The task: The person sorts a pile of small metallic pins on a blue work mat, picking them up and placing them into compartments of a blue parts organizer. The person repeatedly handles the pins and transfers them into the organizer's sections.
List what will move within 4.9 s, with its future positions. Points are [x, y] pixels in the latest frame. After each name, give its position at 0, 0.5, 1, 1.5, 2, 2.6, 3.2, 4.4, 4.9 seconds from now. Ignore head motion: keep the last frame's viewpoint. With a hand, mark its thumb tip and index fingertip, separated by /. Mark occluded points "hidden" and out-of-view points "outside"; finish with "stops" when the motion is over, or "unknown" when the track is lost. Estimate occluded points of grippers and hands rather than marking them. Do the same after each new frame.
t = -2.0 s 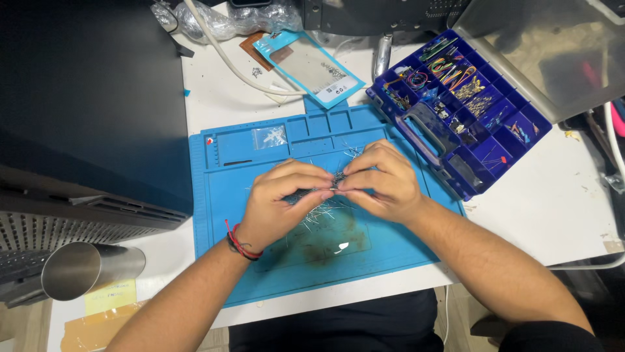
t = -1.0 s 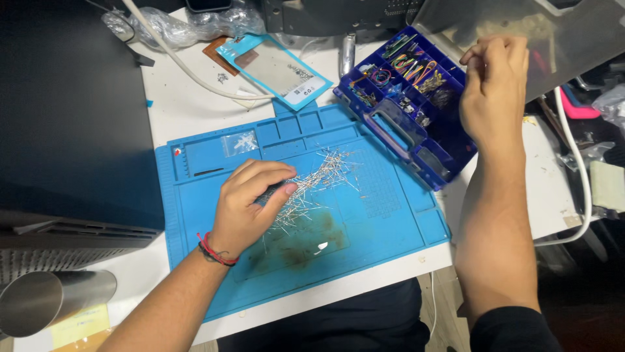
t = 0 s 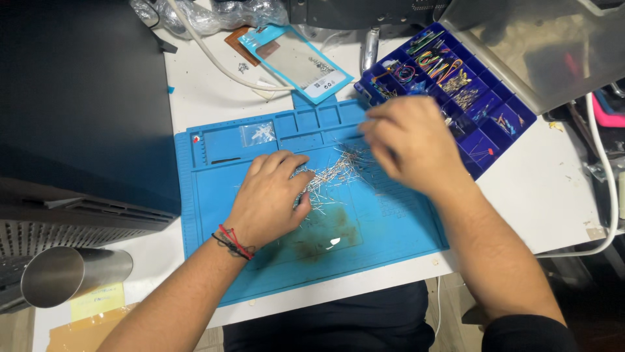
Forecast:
left hand: [304, 193]/[309, 178] [301, 188]/[305, 179] [314, 188]/[315, 174] [314, 184]/[317, 182] [310, 181]/[315, 183] [313, 183]/[318, 183] stops
right hand: [367, 137]/[366, 136] [341, 177]/[346, 174] [328, 181]/[336, 176] [324, 183]/[332, 181] [324, 182]/[331, 182] [321, 183]/[327, 183] [324, 177]/[329, 174] [323, 185]/[329, 187] [324, 185]/[327, 186]

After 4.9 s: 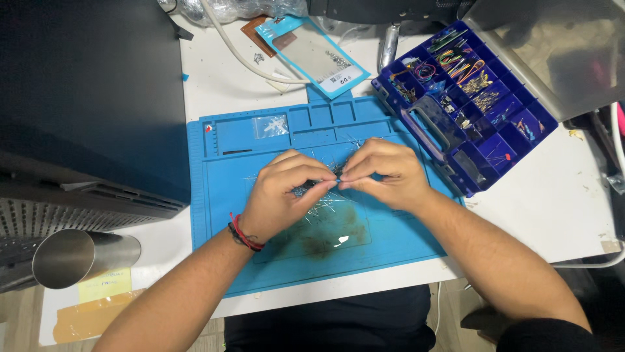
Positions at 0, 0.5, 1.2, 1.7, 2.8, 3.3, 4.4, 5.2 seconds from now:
small metal pin: [338, 182] [398, 140] [530, 95] hidden hidden hidden hidden hidden
left hand: [331, 181]/[335, 181] [327, 170]/[332, 170] [335, 178]/[333, 179] [296, 168]/[321, 162] [327, 185]/[328, 172] [329, 179]/[331, 178] stops
right hand: [338, 182]/[342, 183] [394, 137]/[400, 140] [528, 101]/[531, 98] [534, 65]/[530, 61] [332, 181]/[335, 180] [334, 176]/[335, 172] [337, 173]/[342, 175] [337, 178]/[337, 178]

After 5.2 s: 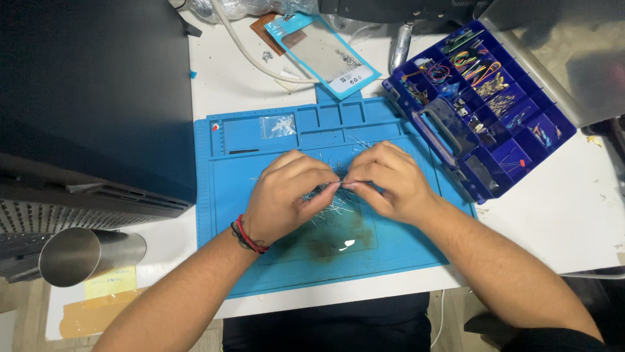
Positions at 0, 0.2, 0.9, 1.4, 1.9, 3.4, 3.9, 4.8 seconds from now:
small metal pin: [342, 183] [342, 184] [344, 180] [346, 180] [562, 83] hidden hidden hidden
left hand: [337, 184]/[339, 182] [337, 185]/[339, 184] [332, 184]/[340, 180] [336, 185]/[342, 182] [345, 202]/[347, 189] outside/[176, 347] [285, 192]/[273, 164] [305, 170]/[297, 176]
right hand: [346, 181]/[346, 181] [347, 181]/[345, 183] [344, 180]/[344, 179] [348, 179]/[347, 182] [557, 93]/[576, 75] [538, 237]/[535, 229] [306, 206]/[303, 168] [322, 174]/[320, 168]

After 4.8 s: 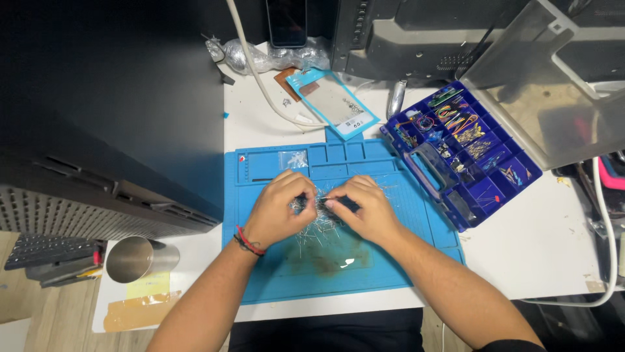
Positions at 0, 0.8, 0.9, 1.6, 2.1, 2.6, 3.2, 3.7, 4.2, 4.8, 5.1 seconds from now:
small metal pin: [323, 199] [332, 200] [332, 199] [335, 200] [336, 206] [338, 209] [340, 205] [502, 139] hidden hidden hidden
left hand: [314, 199]/[308, 204] [327, 200]/[328, 202] [329, 201]/[329, 201] [333, 203]/[335, 201] [334, 206]/[337, 204] [333, 211]/[338, 210] [332, 207]/[337, 197] [320, 193]/[328, 191] [322, 193]/[322, 191] [316, 214]/[321, 203] [319, 211]/[319, 210]
right hand: [328, 203]/[327, 199] [334, 197]/[335, 192] [334, 199]/[335, 196] [336, 199]/[339, 198] [338, 204]/[340, 207] [337, 207]/[340, 208] [341, 205]/[346, 206] [501, 144]/[512, 128] [508, 134]/[522, 122] [339, 221]/[331, 203] [333, 221]/[332, 204]

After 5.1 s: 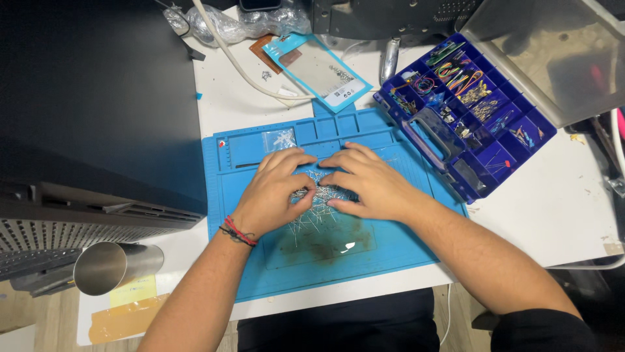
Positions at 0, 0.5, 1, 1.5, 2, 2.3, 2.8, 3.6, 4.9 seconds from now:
left hand: [312, 193]/[311, 192] [324, 186]/[328, 184] [322, 185]/[326, 181] [323, 185]/[326, 185] [325, 187]/[328, 185] [322, 187]/[325, 187] [322, 188]/[325, 188] [323, 185]/[324, 183] [306, 185]/[319, 173]
right hand: [328, 202]/[325, 184] [325, 187]/[325, 183] [330, 182]/[330, 181] [332, 185]/[336, 187] [331, 183]/[332, 184] [331, 182]/[334, 185] [331, 184]/[330, 185] [334, 179]/[332, 180] [494, 86]/[498, 73]

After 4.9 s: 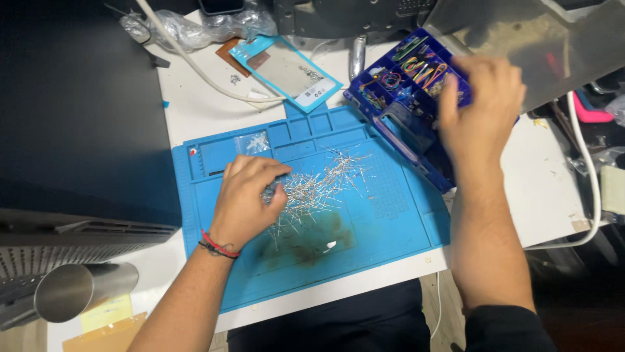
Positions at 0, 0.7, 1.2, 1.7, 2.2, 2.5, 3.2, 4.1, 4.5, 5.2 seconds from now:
small metal pin: hidden hidden [304, 185] [304, 183] [305, 184] [305, 186] [314, 175] [461, 93] hidden hidden
left hand: [279, 187]/[291, 173] [299, 195]/[300, 192] [301, 190]/[298, 180] [299, 188]/[300, 183] [297, 188]/[301, 185] [298, 188]/[302, 186] [301, 197]/[295, 190] [298, 190]/[297, 195] [301, 189]/[303, 192] [305, 190]/[310, 184]
right hand: [452, 76]/[454, 63] [316, 181]/[313, 174] [307, 186]/[303, 180] [307, 181]/[308, 179] [307, 183]/[307, 183] [307, 184]/[308, 184] [318, 174]/[316, 173] [470, 94]/[470, 90] [465, 72]/[468, 52] [313, 187]/[314, 183]

